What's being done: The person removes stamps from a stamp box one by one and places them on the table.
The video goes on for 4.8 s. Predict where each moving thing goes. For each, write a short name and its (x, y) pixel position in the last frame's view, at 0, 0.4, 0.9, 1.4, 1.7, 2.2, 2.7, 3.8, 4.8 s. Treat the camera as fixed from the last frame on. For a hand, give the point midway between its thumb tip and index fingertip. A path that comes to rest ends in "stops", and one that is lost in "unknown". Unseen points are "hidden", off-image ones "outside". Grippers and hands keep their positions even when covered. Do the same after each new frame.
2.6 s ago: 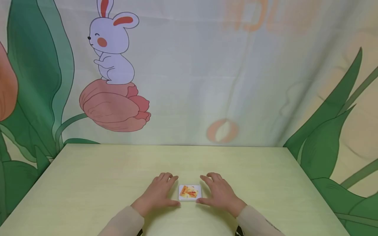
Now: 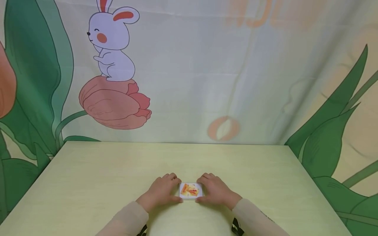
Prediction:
clear plastic box lid: (191, 190) (191, 190) (191, 191) (191, 190) (191, 190) (191, 189) (191, 189) (191, 190) (192, 205)
left hand: (178, 183) (178, 183) (178, 184) (178, 183) (178, 182) (177, 179) (178, 179) (179, 183) (179, 195)
right hand: (192, 184) (192, 183) (192, 184) (192, 183) (192, 181) (193, 181) (192, 181) (193, 182) (193, 193)

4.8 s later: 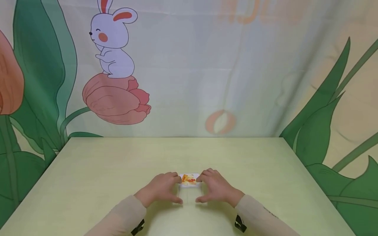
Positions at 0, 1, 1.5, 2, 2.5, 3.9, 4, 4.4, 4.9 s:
clear plastic box lid: (190, 193) (190, 200) stops
left hand: (179, 185) (177, 192) (178, 193) (177, 194) (175, 185) (177, 174) stops
right hand: (192, 183) (192, 190) (192, 191) (192, 191) (195, 181) (190, 172) stops

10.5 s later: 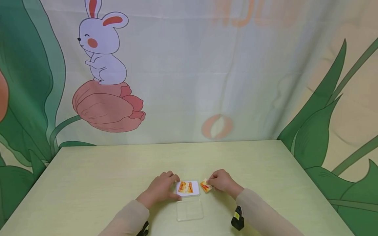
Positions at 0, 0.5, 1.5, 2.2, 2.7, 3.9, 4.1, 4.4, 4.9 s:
right hand: (201, 176) (203, 178) (204, 179) (204, 178) (202, 176) (191, 175) (190, 174) (187, 175) (185, 176)

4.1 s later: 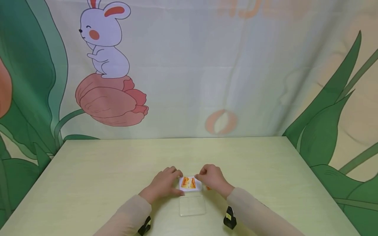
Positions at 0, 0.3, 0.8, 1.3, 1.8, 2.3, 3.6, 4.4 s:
right hand: (193, 170) (190, 171) (188, 172) (185, 174) (185, 176) (185, 176) (185, 174) (186, 173)

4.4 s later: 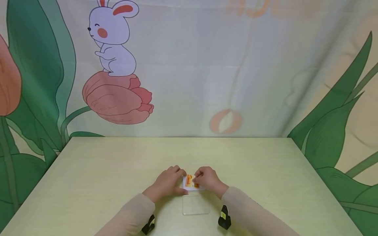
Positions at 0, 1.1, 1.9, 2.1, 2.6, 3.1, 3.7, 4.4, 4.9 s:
orange and yellow stamp: (190, 180) (192, 180) (200, 173) (202, 172) (207, 172) (214, 174) (219, 175) (224, 180) (224, 182)
right hand: (190, 173) (192, 171) (199, 165) (200, 165) (206, 165) (212, 166) (216, 166) (219, 171) (218, 172)

